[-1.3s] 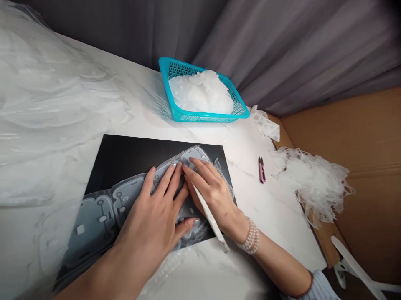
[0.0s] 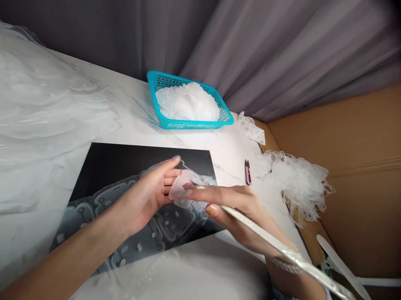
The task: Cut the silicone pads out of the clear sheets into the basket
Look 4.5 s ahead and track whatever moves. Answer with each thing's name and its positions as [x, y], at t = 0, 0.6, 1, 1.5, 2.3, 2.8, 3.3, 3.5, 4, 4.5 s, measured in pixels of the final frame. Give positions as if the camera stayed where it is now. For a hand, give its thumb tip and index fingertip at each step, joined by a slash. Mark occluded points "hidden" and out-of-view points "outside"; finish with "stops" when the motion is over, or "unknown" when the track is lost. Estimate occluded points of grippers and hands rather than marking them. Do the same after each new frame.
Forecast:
white-handled craft knife: [276, 243] [247, 169] [225, 203] [225, 184] [268, 217] [281, 203] [276, 199] [278, 201] [274, 189] [202, 73]
translucent silicone pad: [185, 188] [185, 193] [189, 195] [161, 169] [189, 177] [196, 173] [196, 168] [198, 169] [200, 160] [184, 88]
left hand: [182, 159]/[192, 174] [196, 180]/[196, 175] [194, 182]/[189, 186] [164, 156]/[161, 156] [176, 166]/[181, 163] [174, 181]/[196, 161] [175, 168]/[196, 158] [176, 168]/[196, 155] [175, 165]/[187, 147] [148, 147]/[159, 136]
right hand: [207, 198]/[190, 188] [211, 170]/[197, 170] [193, 170]/[210, 176] [204, 160]/[218, 168] [210, 177]/[246, 195] [216, 164]/[243, 177] [217, 162]/[242, 175] [217, 162]/[243, 176] [223, 154]/[245, 168] [195, 71]/[207, 77]

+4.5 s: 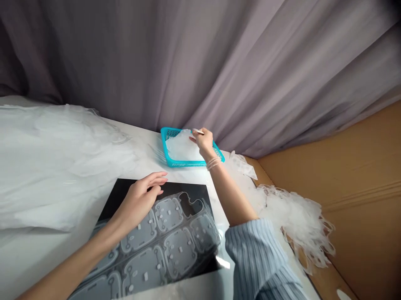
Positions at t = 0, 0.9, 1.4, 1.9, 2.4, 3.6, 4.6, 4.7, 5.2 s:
white-handled craft knife: [199, 131] [215, 214] [197, 180] [217, 206] [216, 218] [222, 241] [225, 182] [226, 176] [203, 207]
clear sheet of silicone pads: [144, 247] [148, 245] [140, 236] [135, 235] [131, 239] [133, 237] [154, 230] [154, 230] [149, 235]
left hand: [160, 183]/[167, 174] [162, 202]/[160, 202] [153, 187]/[152, 181] [182, 237]/[188, 217] [183, 243]/[189, 223] [183, 246]/[188, 223] [157, 218]/[155, 197] [146, 215]/[137, 194] [135, 205]/[135, 205]
right hand: [194, 130]/[202, 133] [211, 212]/[215, 210] [197, 176]/[203, 178] [195, 206]/[191, 210] [191, 213]/[188, 216] [201, 213]/[194, 209] [214, 182]/[207, 185] [209, 177]/[204, 176] [199, 199]/[206, 196]

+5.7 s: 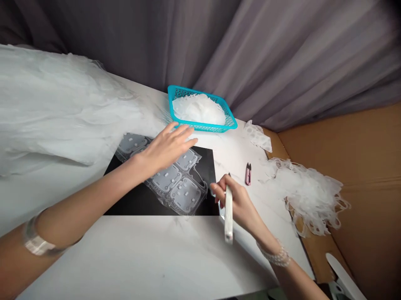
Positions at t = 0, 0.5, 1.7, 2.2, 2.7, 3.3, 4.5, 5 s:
white-handled craft knife: [229, 211] [194, 155] [224, 179] [181, 204] [171, 217] [143, 259] [249, 183] [239, 264]
clear sheet of silicone pads: [162, 169] [167, 166] [160, 159] [159, 162] [162, 161] [165, 161] stops
translucent silicone pad: [186, 194] [186, 194] [186, 194] [186, 194] [186, 194] [167, 187] [209, 179] [182, 189]
left hand: [180, 146]/[193, 144] [140, 143]/[128, 126] [136, 218]/[146, 194] [143, 233]/[150, 203] [139, 228]/[147, 209] [132, 228]/[147, 214] [140, 224]/[149, 207] [179, 187]/[179, 196]
right hand: [212, 186]/[222, 194] [190, 150]/[196, 147] [189, 167]/[181, 171] [151, 197]/[150, 203] [147, 199]/[143, 206] [145, 209]/[136, 200] [228, 174]/[227, 168] [178, 231]/[164, 208]

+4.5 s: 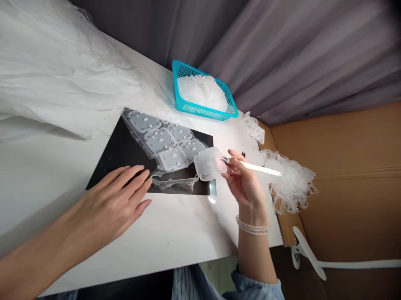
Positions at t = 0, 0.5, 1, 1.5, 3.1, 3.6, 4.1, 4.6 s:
white-handled craft knife: [252, 167] [250, 227] [232, 188] [238, 193] [238, 185] [226, 185] [250, 180] [248, 199]
translucent silicone pad: [209, 163] [186, 170] [183, 168] [190, 175] [181, 175] [180, 175] [182, 178] [183, 176]
left hand: [146, 199]/[154, 185] [186, 166]/[185, 175] [184, 166]/[188, 164] [198, 167]/[188, 164] [182, 178]/[179, 173] [189, 168]/[182, 169] [193, 169]/[185, 169] [196, 171]/[189, 168]
right hand: [232, 158]/[231, 153] [193, 203]/[177, 183] [200, 173]/[217, 176] [209, 176]/[223, 181] [203, 162]/[217, 170] [214, 154]/[213, 163] [215, 164]/[210, 178] [203, 171]/[210, 184]

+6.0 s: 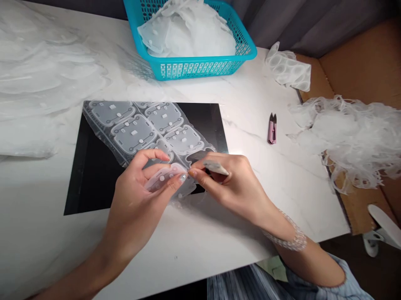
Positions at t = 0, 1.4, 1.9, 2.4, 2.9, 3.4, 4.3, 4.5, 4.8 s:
white-handled craft knife: [215, 167] [245, 149] [230, 149] [245, 140] [278, 224] [215, 291] outside outside outside
clear sheet of silicone pads: [149, 133] [149, 133] [149, 133] [149, 133] [149, 133] [149, 133] [149, 133] [146, 138] [156, 144]
translucent silicone pad: [167, 179] [166, 176] [159, 179] [172, 170] [181, 158] [161, 187] outside outside hidden
left hand: [188, 174]/[167, 161] [171, 168]/[158, 140] [156, 158]/[149, 131] [156, 148]/[150, 129] [150, 150]/[138, 133] [113, 192]/[119, 136] [53, 115]/[65, 112] [58, 114]/[71, 112] [89, 117]/[93, 101]
right hand: [198, 173]/[191, 182] [187, 169]/[191, 171] [182, 178]/[182, 170] [195, 163]/[196, 161] [208, 172]/[204, 180] [186, 214]/[182, 227] outside outside outside/[197, 22]

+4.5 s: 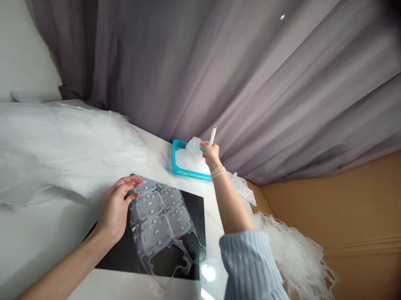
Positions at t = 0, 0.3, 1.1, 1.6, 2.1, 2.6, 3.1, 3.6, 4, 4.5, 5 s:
white-handled craft knife: [212, 137] [212, 152] [213, 220] [205, 216] [197, 227] [188, 260] [171, 277] [252, 223] [239, 218] [213, 244] [209, 259]
clear sheet of silicone pads: [162, 210] [162, 216] [164, 215] [156, 204] [157, 205] [157, 206] [158, 204] stops
translucent silicone pad: [179, 220] [179, 220] [179, 220] [179, 220] [179, 220] [179, 220] [181, 215] [226, 202] [202, 208] [165, 235] [164, 242]
left hand: [134, 185]/[138, 184] [141, 188]/[145, 179] [144, 184]/[143, 169] [157, 239]/[171, 226] [158, 246]/[171, 229] [157, 248]/[168, 233] [155, 248]/[167, 234] [154, 250]/[170, 232] [171, 221]/[177, 227] [179, 227]/[180, 220] [183, 232]/[178, 224]
right hand: [200, 138]/[202, 140] [203, 158]/[202, 163] [208, 225]/[211, 229] [191, 211]/[187, 215] [177, 224]/[173, 226] [175, 234]/[169, 236] [171, 237]/[164, 227] [235, 209]/[235, 210] [218, 210]/[216, 207] [193, 218]/[199, 228] [182, 228]/[200, 236]

